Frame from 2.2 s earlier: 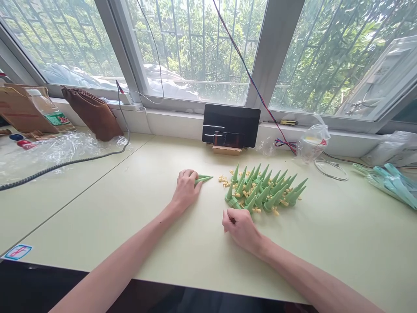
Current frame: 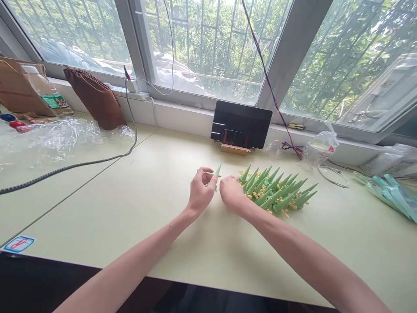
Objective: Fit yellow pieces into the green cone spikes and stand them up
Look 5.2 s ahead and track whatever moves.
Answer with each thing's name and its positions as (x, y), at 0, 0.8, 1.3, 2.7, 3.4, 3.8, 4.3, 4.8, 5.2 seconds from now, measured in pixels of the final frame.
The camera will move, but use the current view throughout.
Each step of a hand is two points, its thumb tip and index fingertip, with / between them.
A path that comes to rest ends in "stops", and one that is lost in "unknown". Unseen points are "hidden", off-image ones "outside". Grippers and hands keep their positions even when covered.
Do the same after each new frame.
green cone spike: (216, 175) (218, 176) (217, 173) (226, 188) (227, 186) (232, 188) (229, 184) (229, 186) (233, 194)
small yellow plastic valve: hidden hidden hidden (236, 207) (236, 207) (236, 207) (224, 221) (242, 203) (250, 197)
left hand: (219, 175)/(214, 174) (219, 176)/(215, 175) (218, 174)/(214, 175) (229, 185)/(225, 185) (230, 185)/(225, 185) (232, 189)/(230, 192) (229, 183)/(225, 187) (230, 185)/(224, 188) (234, 194)/(230, 198)
right hand: (229, 190)/(227, 181) (223, 199)/(223, 187) unknown

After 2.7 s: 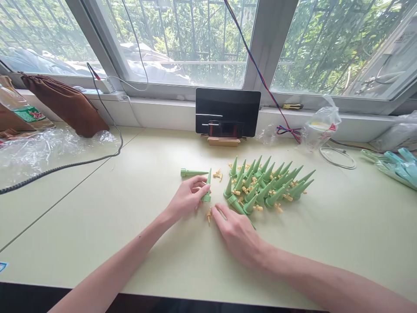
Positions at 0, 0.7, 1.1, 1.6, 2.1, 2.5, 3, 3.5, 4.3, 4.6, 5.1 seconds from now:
green cone spike: (208, 189) (208, 188) (210, 190) (207, 185) (209, 187) (213, 197) (214, 199) (212, 195) stops
small yellow plastic valve: (209, 216) (209, 216) (209, 216) (197, 233) (214, 211) (224, 203) (225, 202) (225, 202) (226, 202) stops
left hand: (213, 185)/(212, 184) (213, 185)/(210, 185) (214, 190)/(213, 192) (211, 183)/(208, 187) (212, 185)/(208, 189) (216, 195)/(214, 199) (219, 200)/(219, 206) (217, 197)/(218, 200) (215, 195)/(218, 195) stops
right hand: (230, 223)/(215, 218) (234, 224)/(217, 220) (224, 215)/(214, 207) (209, 242)/(192, 238) (214, 220)/(204, 216) (223, 209)/(215, 205) (225, 207)/(218, 201) (228, 205)/(220, 205) (225, 206)/(218, 202) (225, 204)/(220, 201) (227, 202)/(223, 204)

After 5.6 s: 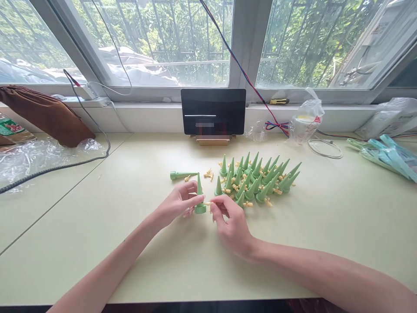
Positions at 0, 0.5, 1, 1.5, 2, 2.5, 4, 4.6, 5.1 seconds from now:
green cone spike: (199, 197) (200, 198) (202, 199) (201, 200) (199, 200) (193, 191) (192, 191) (188, 193) (189, 194)
green cone spike: hidden hidden hidden hidden hidden hidden (279, 148) (205, 180) (205, 185)
small yellow plastic valve: (208, 204) (208, 205) (209, 206) (210, 207) (208, 207) (203, 196) (203, 195) (198, 199) (200, 199)
left hand: (208, 198)/(201, 199) (208, 199)/(203, 200) (210, 200)/(208, 200) (210, 201)/(208, 202) (210, 201)/(208, 204) (203, 189)/(198, 192) (203, 188)/(197, 191) (197, 192)/(193, 194) (198, 192)/(193, 195)
right hand: (213, 206)/(209, 208) (213, 206)/(209, 209) (212, 206)/(210, 210) (213, 204)/(212, 211) (213, 207)/(207, 211) (255, 159)/(253, 163) (292, 132)/(292, 141) (206, 165)/(210, 168) (206, 172)/(210, 174)

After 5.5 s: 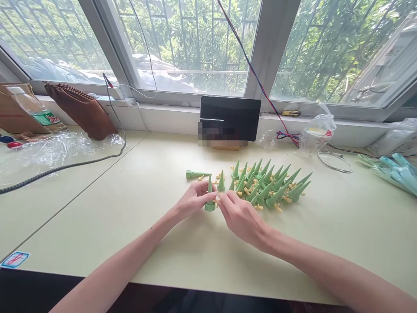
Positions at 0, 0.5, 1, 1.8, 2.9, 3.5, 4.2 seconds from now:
green cone spike: (210, 196) (214, 201) (215, 201) (217, 200) (219, 199) (219, 202) (216, 196)
small yellow plastic valve: (218, 200) (221, 209) (222, 209) (224, 205) stops
left hand: (220, 193)/(215, 197) (223, 200)/(219, 204) (223, 202)/(218, 206) (222, 204)/(225, 198) (220, 213)/(214, 212) (223, 210)/(222, 208) (219, 211)/(213, 211)
right hand: (222, 204)/(218, 203) (227, 210)/(223, 217) (226, 210)/(225, 218) (227, 206)/(225, 213) (229, 206)/(229, 216) (230, 207)/(231, 218) (226, 207)/(223, 211)

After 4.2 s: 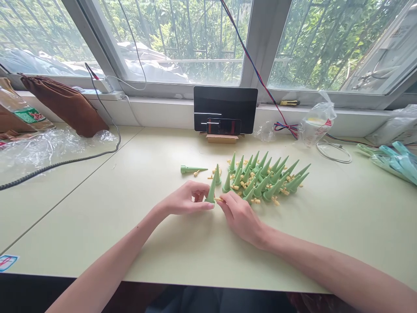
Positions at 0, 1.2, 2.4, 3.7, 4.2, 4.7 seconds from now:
green cone spike: (211, 191) (213, 192) (216, 199) stops
left hand: (214, 206)/(208, 207) (216, 205)/(217, 203) (218, 205)/(223, 203) (220, 214)/(222, 213) (219, 211)/(222, 207) (220, 213)/(222, 211)
right hand: (221, 202)/(219, 206) (224, 199)/(225, 210) (225, 201)/(229, 215) stops

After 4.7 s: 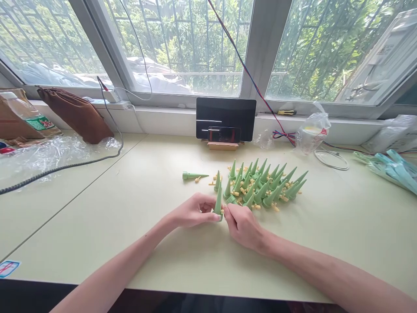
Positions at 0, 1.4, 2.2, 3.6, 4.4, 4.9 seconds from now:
green cone spike: (218, 204) (204, 203) stops
green cone spike: (218, 182) (218, 182) (216, 180) (215, 203) (220, 202) (220, 204)
small yellow plastic valve: (223, 211) (213, 206) (211, 207) (211, 207) (211, 207) hidden
small yellow plastic valve: (197, 179) (197, 179) (197, 180) hidden (214, 211) (214, 214)
left hand: (221, 219)/(223, 217) (211, 200)/(199, 199) (196, 184)/(200, 182) (200, 185)/(201, 187) (209, 187)/(208, 190) (219, 214)/(214, 216)
right hand: (226, 210)/(231, 224) (218, 217)/(224, 229) (223, 197)/(212, 179) (214, 215)/(219, 222) (219, 218)/(217, 215) (216, 218)/(217, 214)

